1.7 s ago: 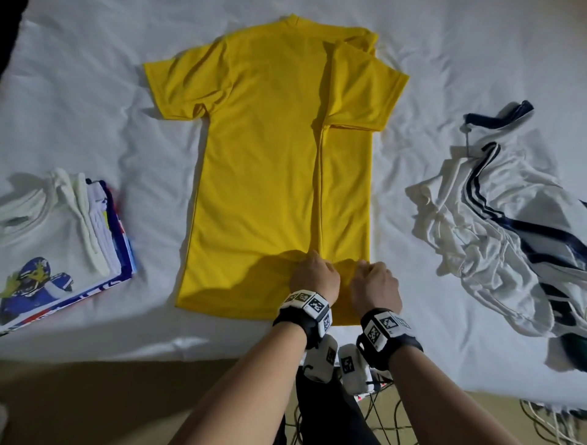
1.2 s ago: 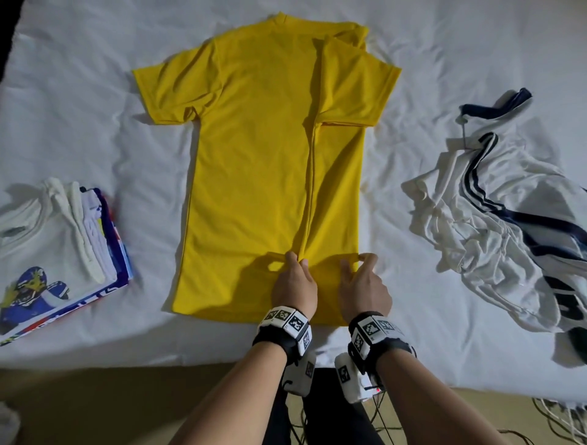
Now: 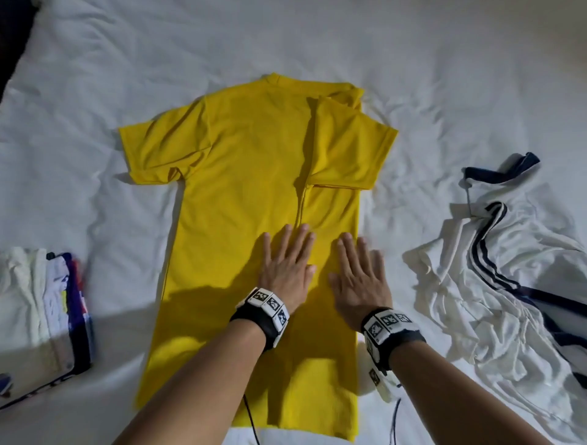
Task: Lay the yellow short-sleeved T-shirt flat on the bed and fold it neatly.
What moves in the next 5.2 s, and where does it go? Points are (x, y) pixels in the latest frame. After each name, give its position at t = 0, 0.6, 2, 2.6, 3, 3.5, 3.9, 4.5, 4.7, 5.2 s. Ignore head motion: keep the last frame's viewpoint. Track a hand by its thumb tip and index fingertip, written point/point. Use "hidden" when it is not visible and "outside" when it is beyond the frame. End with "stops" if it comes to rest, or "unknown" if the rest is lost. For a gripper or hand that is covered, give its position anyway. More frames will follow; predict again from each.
yellow short-sleeved T-shirt: (261, 234) (261, 234) (270, 199) (283, 205) (292, 210) (311, 225) (290, 231) (298, 221) (304, 218) (299, 224)
left hand: (312, 263)/(310, 229) (252, 221)/(239, 205) (133, 156)/(132, 165) (196, 182)/(187, 188) (243, 173)/(236, 177) (298, 216)/(293, 210) (239, 302)/(236, 287) (262, 363)/(268, 358) (243, 354)/(241, 341) (217, 430)/(225, 408)
right hand: (330, 271)/(340, 240) (302, 211)/(308, 196) (177, 104)/(180, 102) (204, 104)/(214, 98) (233, 85)/(240, 83) (287, 130)/(295, 119) (276, 238)/(295, 216) (294, 254)/(302, 239) (285, 258)/(301, 243) (263, 359)/(287, 329)

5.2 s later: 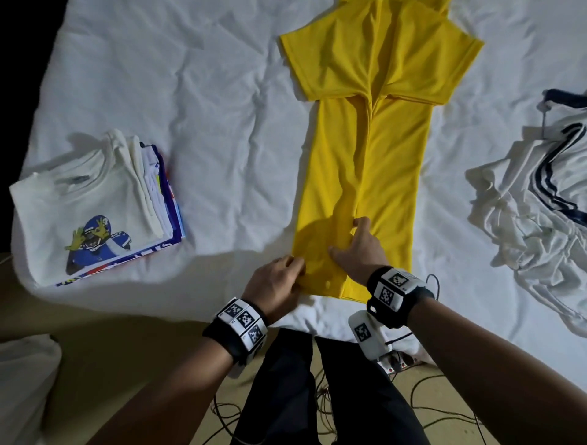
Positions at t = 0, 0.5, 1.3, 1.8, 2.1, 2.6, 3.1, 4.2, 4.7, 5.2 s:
yellow short-sleeved T-shirt: (365, 138) (367, 137) (364, 149) (364, 149) (370, 117) (369, 98) (376, 122) (380, 107) (387, 83) (387, 83)
left hand: (295, 290)/(298, 278) (296, 260)/(314, 237) (315, 199)/(306, 166) (337, 139)/(332, 123) (381, 137)/(395, 117) (404, 79)/(409, 73) (366, 89)/(354, 72) (375, 108)/(363, 70) (375, 108)/(364, 74) (366, 76)/(361, 39)
right hand: (330, 246)/(350, 227) (342, 234)/(354, 229) (357, 196)/(375, 168) (379, 141)/(378, 132) (448, 63)/(453, 57) (470, 35)/(466, 43) (434, 92)/(428, 101) outside/(435, 17) (406, 39)/(423, 19) (392, 75)/(415, 58)

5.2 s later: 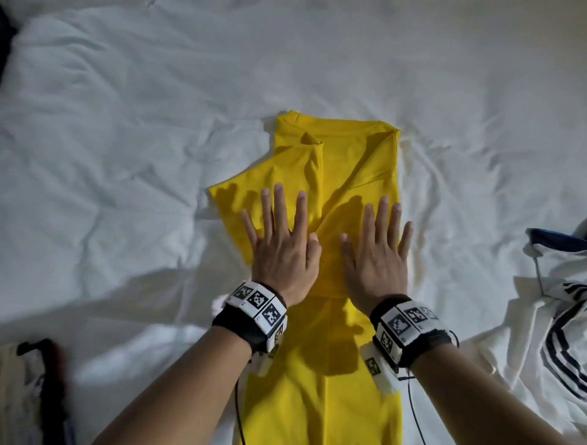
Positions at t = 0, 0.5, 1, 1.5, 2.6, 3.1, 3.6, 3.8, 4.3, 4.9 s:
yellow short-sleeved T-shirt: (330, 266) (336, 256) (329, 274) (325, 272) (327, 272) (327, 272) (327, 272) (327, 272) (329, 259) (330, 241)
left hand: (312, 237)/(301, 195) (259, 190)/(247, 182) (289, 235)/(284, 247) (286, 255)/(276, 264) (290, 199)/(289, 164) (303, 265)/(299, 227) (271, 354)/(275, 335) outside outside (280, 360)/(290, 351)
right hand: (344, 235)/(370, 207) (268, 262)/(267, 251) (364, 272)/(351, 258) (308, 266)/(334, 233) (312, 269)/(335, 237) (313, 269)/(334, 237) (341, 379)/(332, 359) outside outside (391, 390)/(378, 364)

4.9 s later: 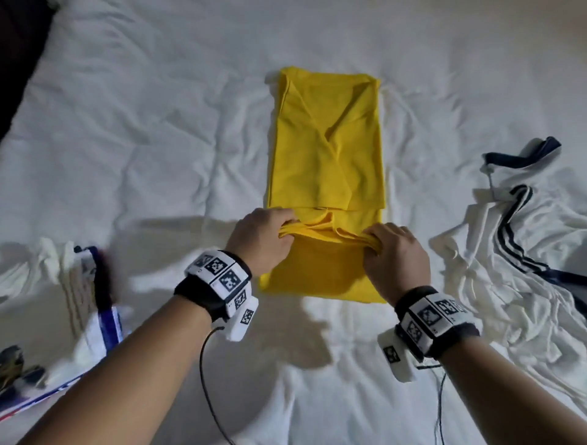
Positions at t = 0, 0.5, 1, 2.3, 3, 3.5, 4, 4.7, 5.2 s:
yellow short-sleeved T-shirt: (326, 188) (325, 186) (327, 180) (328, 160) (328, 160) (328, 165) (332, 231) (327, 203) (328, 197)
left hand: (289, 235)/(297, 230) (275, 159)/(271, 166) (272, 144)/(266, 150) (311, 231)/(302, 203) (294, 246)/(282, 207) (275, 247)/(287, 228) (286, 302)/(280, 310) (283, 166)/(276, 165) (286, 149)/(275, 160)
right hand: (374, 254)/(364, 240) (376, 164)/(382, 174) (369, 147)/(389, 156) (327, 227)/(339, 200) (351, 258)/(368, 217) (361, 251)/(357, 235) (374, 306)/(361, 302) (369, 170)/(373, 173) (369, 160)/(376, 165)

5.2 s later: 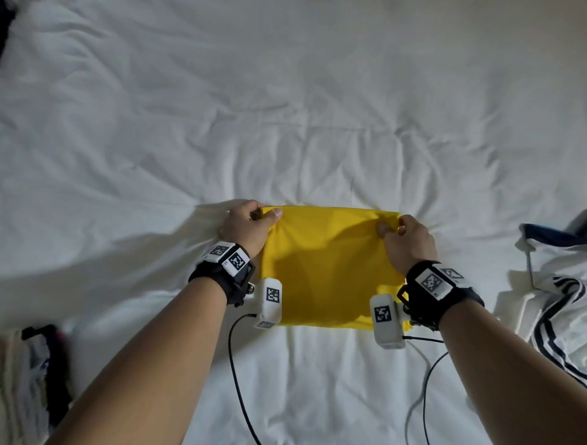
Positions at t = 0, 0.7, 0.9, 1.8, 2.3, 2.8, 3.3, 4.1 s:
yellow short-sleeved T-shirt: (330, 266) (328, 269) (328, 269) (327, 263) (415, 207) (312, 293) stops
left hand: (282, 208)/(270, 215) (304, 268)/(298, 234) (298, 267)/(286, 234) (397, 280)/(390, 281) (403, 220)/(389, 218) (234, 298)/(231, 291) (247, 319)/(246, 334) (236, 303)/(236, 327)
right hand: (382, 223)/(390, 228) (344, 274)/(353, 241) (355, 274)/(369, 243) (386, 324)/(397, 331) (409, 284)/(408, 265) (261, 365)/(248, 339) (362, 323)/(373, 303) (369, 266)/(375, 276)

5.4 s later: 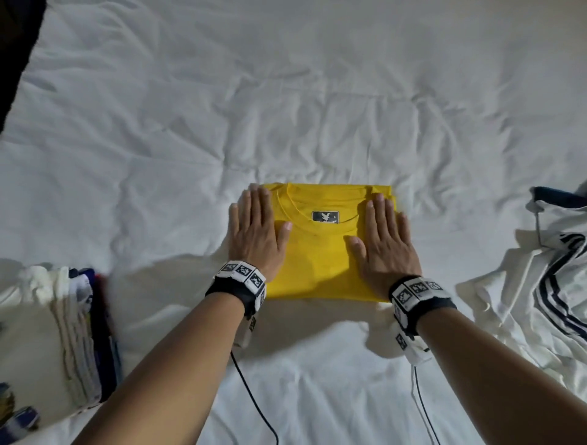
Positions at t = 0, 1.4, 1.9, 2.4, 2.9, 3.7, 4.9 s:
yellow short-sleeved T-shirt: (326, 242) (259, 342) outside outside outside outside outside
left hand: (286, 221)/(262, 191) (176, 336)/(182, 333) outside outside outside outside outside/(15, 378)
right hand: (354, 236)/(373, 204) (324, 338)/(325, 298) outside (22, 397)/(21, 357) (38, 404)/(31, 367) (8, 396)/(33, 342) outside/(73, 394)

